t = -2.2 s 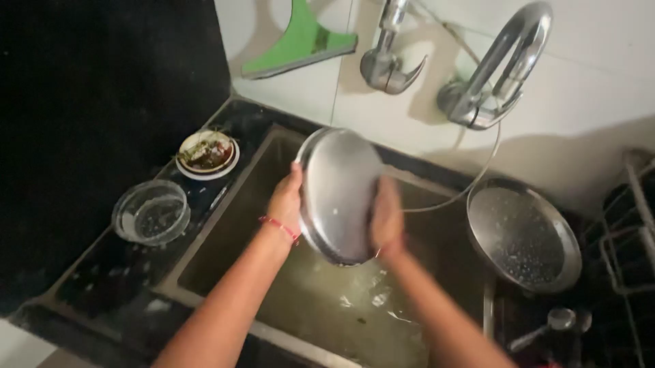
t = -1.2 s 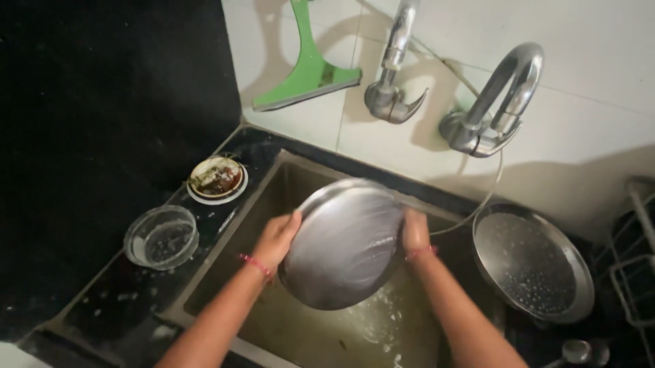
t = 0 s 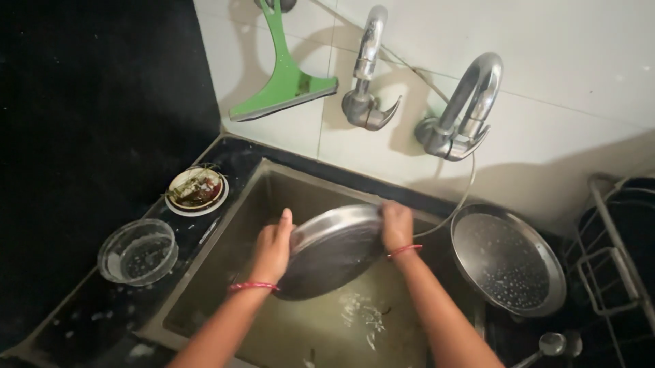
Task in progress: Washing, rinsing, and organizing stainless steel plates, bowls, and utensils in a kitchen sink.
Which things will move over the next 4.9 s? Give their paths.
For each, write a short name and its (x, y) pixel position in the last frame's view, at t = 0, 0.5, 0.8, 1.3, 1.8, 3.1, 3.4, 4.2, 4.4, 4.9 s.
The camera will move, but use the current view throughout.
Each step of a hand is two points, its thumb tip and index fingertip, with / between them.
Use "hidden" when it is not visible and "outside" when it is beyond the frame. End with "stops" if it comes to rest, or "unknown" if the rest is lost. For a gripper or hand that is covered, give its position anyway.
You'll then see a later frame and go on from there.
round steel plate: (332, 251) (365, 208) (449, 255) (497, 265) (486, 249) stops
dish scrubber: hidden (337, 268) (370, 291) (421, 329) outside hidden hidden hidden hidden hidden
left hand: (285, 209)/(293, 242) (331, 192)/(330, 200) (446, 316)/(428, 296) (470, 298)/(478, 296) (315, 286)/(321, 278) (266, 305)/(265, 292) (274, 297)/(277, 283) (274, 287)/(278, 278) stops
right hand: (386, 200)/(378, 215) (363, 233)/(347, 219) (411, 286)/(391, 271) (416, 323)/(417, 307) outside (333, 298)/(343, 271) (332, 309)/(335, 296) (338, 328)/(336, 318) (347, 343)/(345, 332) unknown

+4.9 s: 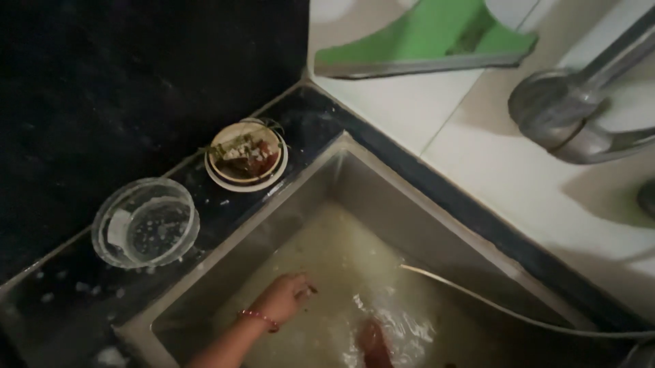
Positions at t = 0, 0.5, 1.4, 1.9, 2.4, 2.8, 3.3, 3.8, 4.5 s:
small steel spoon: hidden hidden (321, 265) (280, 263) (284, 300) (319, 297) (337, 298) (340, 292) (339, 291)
left hand: (307, 294)/(312, 288) (304, 287)/(305, 283) (307, 292)/(310, 301) (272, 278)/(266, 279) (273, 308)/(276, 303) (307, 304)/(309, 296) (325, 303)/(328, 296) (329, 297)/(329, 292) (331, 295)/(330, 290)

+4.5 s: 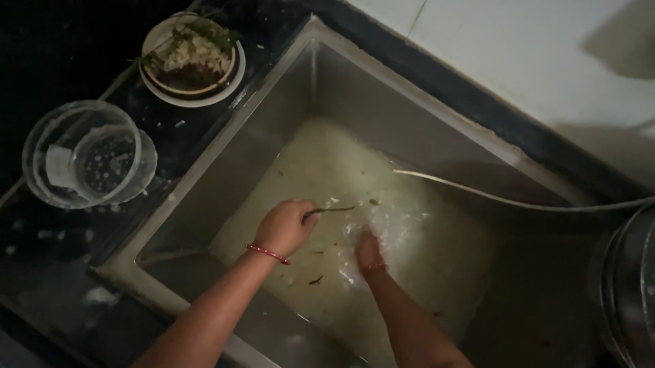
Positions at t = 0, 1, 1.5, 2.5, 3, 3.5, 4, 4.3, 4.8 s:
small steel spoon: (325, 211) (303, 213) (285, 206) (319, 222) (321, 224) (320, 223) (320, 224) (319, 223) (312, 220)
left hand: (317, 216)/(316, 211) (295, 217)/(297, 213) (277, 207)/(270, 207) (322, 224)/(316, 221) (324, 226)/(319, 223) (325, 227)/(319, 223) (322, 225)/(318, 222) (321, 224)/(317, 221) (316, 221)/(310, 217)
right hand: (360, 240)/(361, 227) (374, 242)/(375, 238) (339, 117)/(343, 130) (371, 233)/(371, 222) (369, 230)/(376, 224) (365, 229)/(368, 224) (363, 237)/(365, 232) (367, 241)/(365, 230) (381, 247)/(379, 238)

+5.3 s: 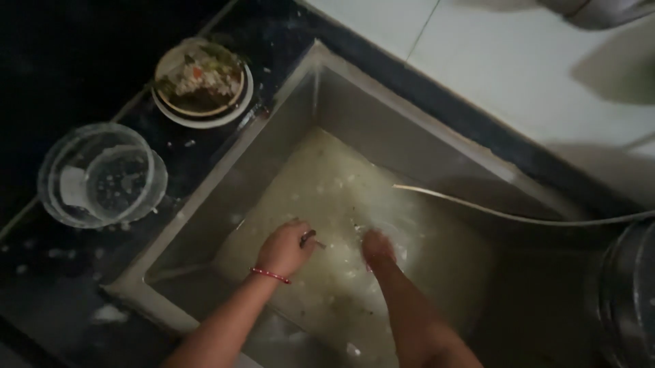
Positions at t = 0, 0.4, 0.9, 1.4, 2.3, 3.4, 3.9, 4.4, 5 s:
dish scrubber: hidden hidden hidden hidden outside outside outside outside (466, 272)
small steel spoon: (309, 238) (306, 235) (280, 225) (302, 240) (433, 332) outside outside outside (489, 333)
left hand: (312, 240)/(308, 236) (307, 228)/(300, 227) (297, 218)/(287, 216) (311, 216)/(304, 204) (402, 287)/(402, 271) (500, 342)/(499, 337) outside (526, 347)/(508, 354) (445, 299)/(437, 298)
right hand: (369, 250)/(371, 244) (366, 246)/(366, 255) (369, 138)/(363, 131) (418, 84)/(422, 91) outside/(481, 349) outside outside outside (479, 261)/(464, 264)

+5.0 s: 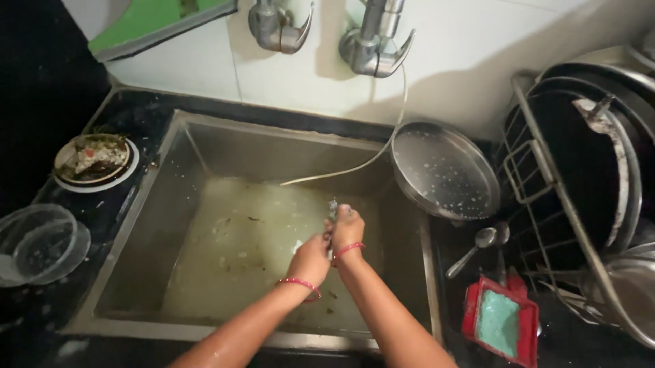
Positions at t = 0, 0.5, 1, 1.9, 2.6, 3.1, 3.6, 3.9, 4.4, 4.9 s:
dish scrubber: (334, 217) (344, 217) (338, 228) (344, 268) (391, 280) (388, 246) (387, 275) stops
small steel spoon: (330, 233) (336, 236) (331, 222) (349, 213) (490, 268) stops
left hand: (326, 241)/(326, 245) (326, 249)/(325, 257) (328, 217)/(327, 215) (344, 213)/(346, 223) (442, 245)/(444, 246) (323, 316)/(339, 304) (310, 336)/(340, 327) (310, 306)/(311, 303) (335, 303)/(337, 303) (322, 275)/(321, 280)
right hand: (341, 206)/(335, 214) (343, 207)/(340, 217) (347, 216)/(338, 233) (338, 260)/(335, 268) (376, 272)/(382, 271) (386, 256)/(381, 240) (381, 281)/(381, 268) (380, 278)/(381, 270) (387, 278)/(383, 266) (377, 284)/(381, 274)

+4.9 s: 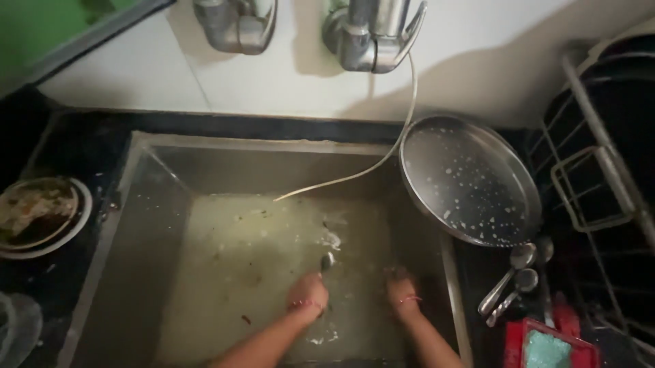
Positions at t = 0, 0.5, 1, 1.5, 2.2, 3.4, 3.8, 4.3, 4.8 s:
dish scrubber: (395, 274) (360, 250) (343, 258) (361, 258) hidden (378, 305) (375, 306) stops
small steel spoon: (325, 266) (350, 281) (348, 249) (361, 241) (479, 248) (511, 295) stops
left hand: (321, 283)/(321, 287) (345, 286)/(350, 298) (340, 270)/(345, 278) (354, 230)/(353, 231) (484, 265)/(477, 265) (247, 331)/(280, 323) (222, 307)/(220, 293) (317, 310)/(319, 281) (328, 327)/(345, 312)
right hand: (382, 283)/(386, 271) (357, 244)/(356, 248) (348, 249)/(345, 254) (360, 243)/(354, 260) (355, 304)/(353, 294) (373, 307)/(379, 305) (366, 309)/(373, 307) stops

